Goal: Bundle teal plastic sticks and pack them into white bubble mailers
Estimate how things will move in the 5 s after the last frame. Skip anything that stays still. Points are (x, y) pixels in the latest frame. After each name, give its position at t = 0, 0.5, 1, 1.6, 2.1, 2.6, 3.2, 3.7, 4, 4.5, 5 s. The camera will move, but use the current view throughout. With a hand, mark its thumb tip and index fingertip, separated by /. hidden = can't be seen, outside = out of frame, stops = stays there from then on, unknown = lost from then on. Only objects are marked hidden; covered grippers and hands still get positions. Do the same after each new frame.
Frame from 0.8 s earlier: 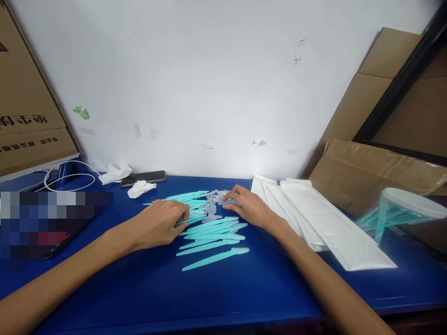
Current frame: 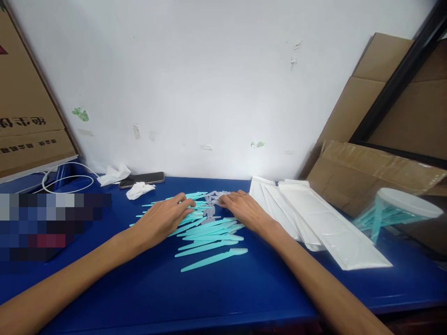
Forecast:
teal plastic stick: (196, 204) (196, 204) (196, 208) (203, 218) (211, 214) (211, 214) (211, 214) hidden hidden hidden hidden
teal plastic stick: hidden hidden hidden hidden hidden (193, 216) (197, 204) (200, 210) (200, 215) (206, 218) (206, 218)
left hand: (192, 210)/(194, 209) (191, 208)/(195, 206) (195, 211)/(199, 208) (194, 222)/(190, 225) (185, 225)/(182, 231) (184, 221)/(195, 214) (190, 209)/(196, 205) (193, 213)/(201, 208) (198, 219)/(207, 212) (191, 224)/(192, 221) (191, 216)/(192, 217)
right hand: (223, 204)/(222, 205) (219, 205)/(210, 201) (213, 209)/(204, 205) (224, 210)/(221, 212) (237, 205)/(238, 206) (238, 208)/(240, 210) (223, 200)/(219, 196) (214, 211)/(214, 208) (208, 216)/(207, 212) (234, 210)/(235, 212) (218, 215)/(214, 212)

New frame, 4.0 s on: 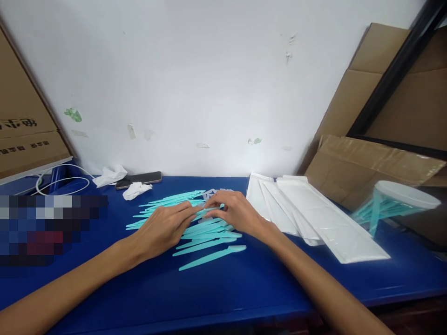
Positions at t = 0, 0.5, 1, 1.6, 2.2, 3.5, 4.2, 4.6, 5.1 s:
teal plastic stick: hidden hidden (193, 210) (194, 205) (199, 221) hidden hidden hidden hidden
teal plastic stick: hidden hidden hidden hidden hidden (193, 203) (196, 215) (194, 219) (204, 222)
left hand: (195, 217)/(205, 210) (188, 222)/(190, 219) (188, 214)/(190, 216) (187, 212)/(200, 205) (199, 224)/(213, 210) (189, 208)/(192, 206) (197, 211)/(197, 220) (196, 210)/(199, 220) (183, 223)/(181, 221)
right hand: (205, 214)/(204, 210) (232, 207)/(233, 209) (215, 213)/(212, 210) (218, 214)/(217, 212) (216, 209)/(223, 216) (219, 204)/(222, 207) (211, 210)/(211, 213) stops

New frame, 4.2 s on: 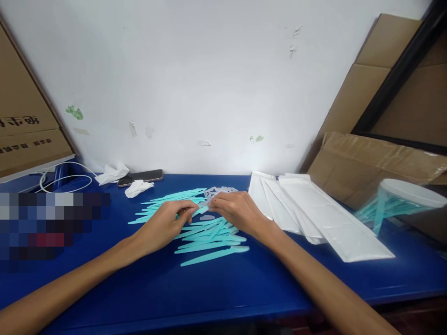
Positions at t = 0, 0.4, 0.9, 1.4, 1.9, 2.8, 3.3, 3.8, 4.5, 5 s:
teal plastic stick: (197, 212) (196, 217) (205, 220) hidden hidden hidden hidden hidden hidden hidden
teal plastic stick: hidden hidden hidden (189, 209) (190, 204) (197, 206) (221, 225) (221, 225) hidden hidden
teal plastic stick: hidden hidden hidden hidden hidden hidden hidden (190, 210) (197, 202) (198, 210)
left hand: (198, 208)/(198, 217) (197, 208)/(200, 218) (184, 221)/(182, 218) (184, 216)/(179, 220) (185, 209)/(179, 215) (190, 210)/(193, 209) (186, 220)/(182, 223) (188, 214)/(182, 221) (194, 207)/(196, 202) (197, 215)/(202, 208)
right hand: (212, 207)/(212, 211) (214, 208)/(211, 209) (215, 208)/(211, 210) (213, 212)/(210, 213) (220, 202)/(218, 202) (212, 207)/(208, 205) (226, 197)/(222, 197) (228, 201)/(228, 202) (217, 202)/(213, 194) (210, 211)/(206, 204)

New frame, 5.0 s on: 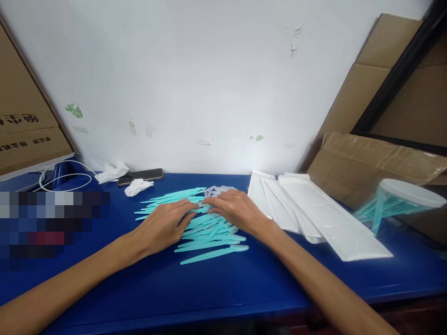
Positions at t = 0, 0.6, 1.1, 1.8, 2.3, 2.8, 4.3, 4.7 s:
teal plastic stick: (198, 209) (209, 216) (209, 216) hidden hidden hidden hidden hidden
teal plastic stick: hidden hidden (188, 204) (189, 196) (198, 203) (195, 208) hidden hidden
left hand: (197, 214)/(202, 207) (184, 211)/(183, 208) (183, 210)/(182, 211) (184, 199)/(190, 197) (191, 205)/(199, 201) (191, 200)/(198, 198) (190, 202)/(195, 197) (197, 211)/(202, 204)
right hand: (210, 210)/(205, 202) (242, 193)/(243, 193) (234, 198)/(236, 201) (218, 201)/(214, 196) (211, 203)/(210, 201) (210, 209)/(206, 208) (219, 199)/(212, 195) (212, 205)/(204, 203)

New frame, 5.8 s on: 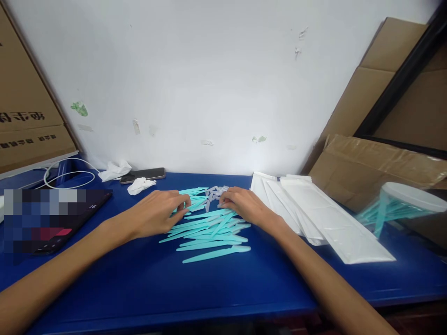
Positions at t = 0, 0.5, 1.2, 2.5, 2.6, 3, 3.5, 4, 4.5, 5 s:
teal plastic stick: (187, 207) (196, 203) (198, 198) (199, 228) (199, 228) (199, 228) (199, 228) (199, 228) (199, 228) hidden
teal plastic stick: hidden hidden hidden (188, 200) (190, 199) (196, 201) (196, 198) (198, 199) (197, 206) (199, 215)
left hand: (186, 210)/(185, 211) (193, 208)/(198, 202) (192, 203)/(195, 201) (183, 206)/(179, 209) (185, 203)/(184, 205) (191, 207)/(196, 199) (191, 203)/(195, 199) (192, 203)/(197, 199) (194, 205)/(201, 202) (183, 210)/(183, 212)
right hand: (222, 203)/(221, 205) (220, 198)/(215, 197) (222, 197)/(215, 194) (222, 206)/(224, 206) (223, 203)/(225, 205) (221, 198)/(218, 197) (219, 198)/(215, 197) (217, 199)/(214, 198) (213, 204)/(208, 203) (219, 206)/(212, 212)

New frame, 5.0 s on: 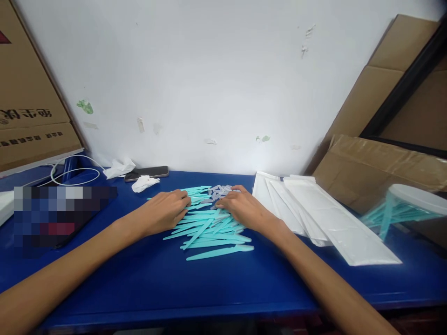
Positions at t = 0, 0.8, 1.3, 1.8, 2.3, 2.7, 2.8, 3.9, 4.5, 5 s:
teal plastic stick: (193, 199) (198, 198) (199, 197) (200, 198) (203, 207) hidden hidden hidden hidden hidden
teal plastic stick: hidden hidden hidden hidden hidden (193, 199) (194, 199) (201, 196) (202, 195) (204, 201)
left hand: (186, 208)/(187, 210) (192, 201)/(195, 202) (193, 200)/(197, 201) (195, 202)/(199, 202) (189, 206)/(192, 208) (188, 207)/(188, 211) (188, 207)/(185, 213) (195, 200)/(199, 195) (194, 197)/(196, 203) (196, 203)/(203, 203)
right hand: (223, 204)/(215, 211) (228, 201)/(222, 202) (226, 198)/(219, 199) (223, 200)/(217, 200) (219, 204)/(216, 207) (228, 197)/(221, 195) unknown

